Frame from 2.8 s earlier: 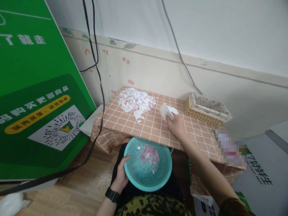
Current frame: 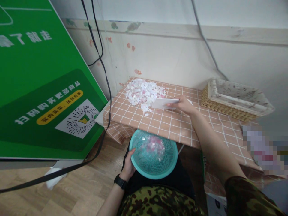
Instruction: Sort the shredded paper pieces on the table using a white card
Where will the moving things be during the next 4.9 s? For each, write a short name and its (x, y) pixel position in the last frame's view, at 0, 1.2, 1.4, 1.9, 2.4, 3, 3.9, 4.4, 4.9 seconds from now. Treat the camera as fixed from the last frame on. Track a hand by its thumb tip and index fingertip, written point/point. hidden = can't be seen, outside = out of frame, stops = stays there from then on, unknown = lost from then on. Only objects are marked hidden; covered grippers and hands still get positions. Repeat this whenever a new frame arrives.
white card: (165, 104) (169, 119) (174, 117) (171, 129) (171, 136) (161, 130) (154, 118) (160, 111) (165, 106)
teal plastic colander: (153, 153) (150, 154) (149, 155) (150, 156) (149, 155) (144, 155) stops
left hand: (136, 149)/(140, 147) (130, 145)/(133, 144) (130, 145)/(132, 144) (131, 148)/(135, 146) (128, 146)/(133, 145) (122, 145)/(127, 144) stops
right hand: (168, 105)/(169, 106) (173, 121)/(170, 119) (177, 121)/(176, 118) (177, 132)/(171, 127) (172, 139)/(167, 134) (164, 133)/(159, 129) (158, 122)/(154, 119) (163, 113)/(163, 115) (168, 110)/(169, 111)

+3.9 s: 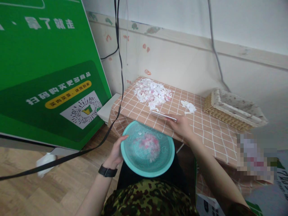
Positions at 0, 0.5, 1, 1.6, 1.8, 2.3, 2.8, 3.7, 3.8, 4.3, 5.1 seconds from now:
white card: (163, 116) (168, 110) (173, 107) (168, 109) (173, 110) (174, 114) (173, 112) (168, 111) (170, 111) (169, 109) (168, 107)
right hand: (167, 119)/(163, 117) (171, 112)/(170, 115) (176, 110)/(176, 112) (172, 111)/(176, 117) (175, 112)/(177, 119) (177, 119)/(175, 118) (175, 116)/(175, 114) (171, 115)/(173, 120) (172, 115)/(172, 118) (170, 112)/(174, 119) (171, 108)/(175, 113)

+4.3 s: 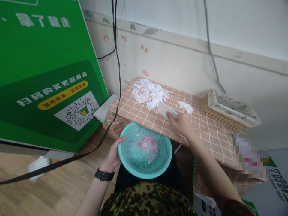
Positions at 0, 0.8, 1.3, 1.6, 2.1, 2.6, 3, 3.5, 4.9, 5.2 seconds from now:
white card: (166, 110) (166, 108) (170, 110) (170, 110) (162, 112) (156, 114) (152, 125) (159, 115) (154, 105) (156, 107)
teal plastic colander: (145, 150) (145, 150) (145, 150) (145, 150) (143, 149) (141, 148) (142, 147) (143, 148) (139, 148) (138, 148)
left hand: (126, 139)/(129, 139) (126, 138)/(128, 139) (126, 139)/(128, 139) (126, 139)/(129, 138) (124, 138)/(127, 138) (122, 138)/(125, 137) (122, 137)/(126, 137) (124, 138)/(127, 138) (119, 138)/(122, 139) (118, 139)/(121, 139)
right hand: (168, 113)/(172, 120) (168, 109)/(173, 114) (172, 111)/(175, 116) (172, 113)/(175, 119) (164, 115)/(166, 121) (159, 117)/(156, 117) (156, 129)/(152, 129) (162, 120)/(160, 117) (156, 106)/(162, 113) (158, 108)/(163, 114)

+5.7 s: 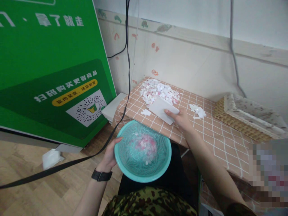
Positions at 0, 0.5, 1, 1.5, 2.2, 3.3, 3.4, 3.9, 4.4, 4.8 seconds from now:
white card: (163, 111) (163, 115) (158, 111) (155, 107) (157, 113) (163, 114) (162, 115) (187, 122) (184, 118) (191, 120)
small clump of white paper scraps: (146, 112) (144, 112) (144, 112) (144, 112) (142, 114) hidden hidden (175, 116) hidden hidden
right hand: (167, 112)/(167, 114) (164, 113)/(165, 111) (160, 109)/(161, 107) (157, 104)/(158, 102) (161, 115)/(165, 120) (164, 119)/(164, 119) (164, 118)/(163, 118) (187, 122)/(187, 126) (186, 118)/(184, 120) (195, 120)/(192, 120)

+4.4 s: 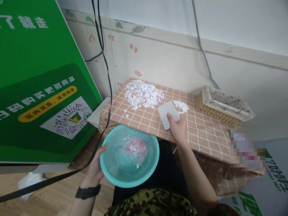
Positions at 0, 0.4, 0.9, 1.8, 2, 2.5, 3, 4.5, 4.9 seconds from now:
white card: (168, 115) (175, 116) (180, 111) (121, 110) (130, 117) (179, 114) (175, 117) (161, 117) (159, 117)
teal plastic colander: (130, 156) (131, 156) (131, 156) (127, 156) (127, 157) (139, 161) (151, 167) (153, 161) (153, 161)
left hand: (109, 148)/(111, 147) (111, 148)/(112, 146) (110, 147)/(112, 146) (107, 148)/(109, 147) (107, 149)/(109, 147) (118, 150)/(121, 150) (130, 154)/(133, 155) (134, 151)/(136, 153) (134, 151)/(138, 152)
right hand: (169, 115)/(169, 117) (177, 116)/(176, 116) (181, 112)/(181, 110) (123, 119)/(124, 110) (135, 125)/(133, 115) (179, 116)/(180, 120) (175, 119)/(176, 123) (164, 114)/(163, 112) (162, 114)/(160, 111)

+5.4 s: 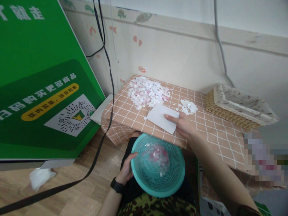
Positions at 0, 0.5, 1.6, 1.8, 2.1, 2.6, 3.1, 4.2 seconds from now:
white card: (163, 118) (158, 115) (158, 119) (156, 121) (163, 119) (155, 124) (176, 112) (149, 118)
right hand: (166, 116)/(165, 112) (160, 115)/(164, 119) (162, 122)/(159, 121) (160, 124)/(153, 119) (169, 125)/(162, 119) (165, 133)/(158, 123) (180, 117)/(179, 114) (155, 128)/(150, 119)

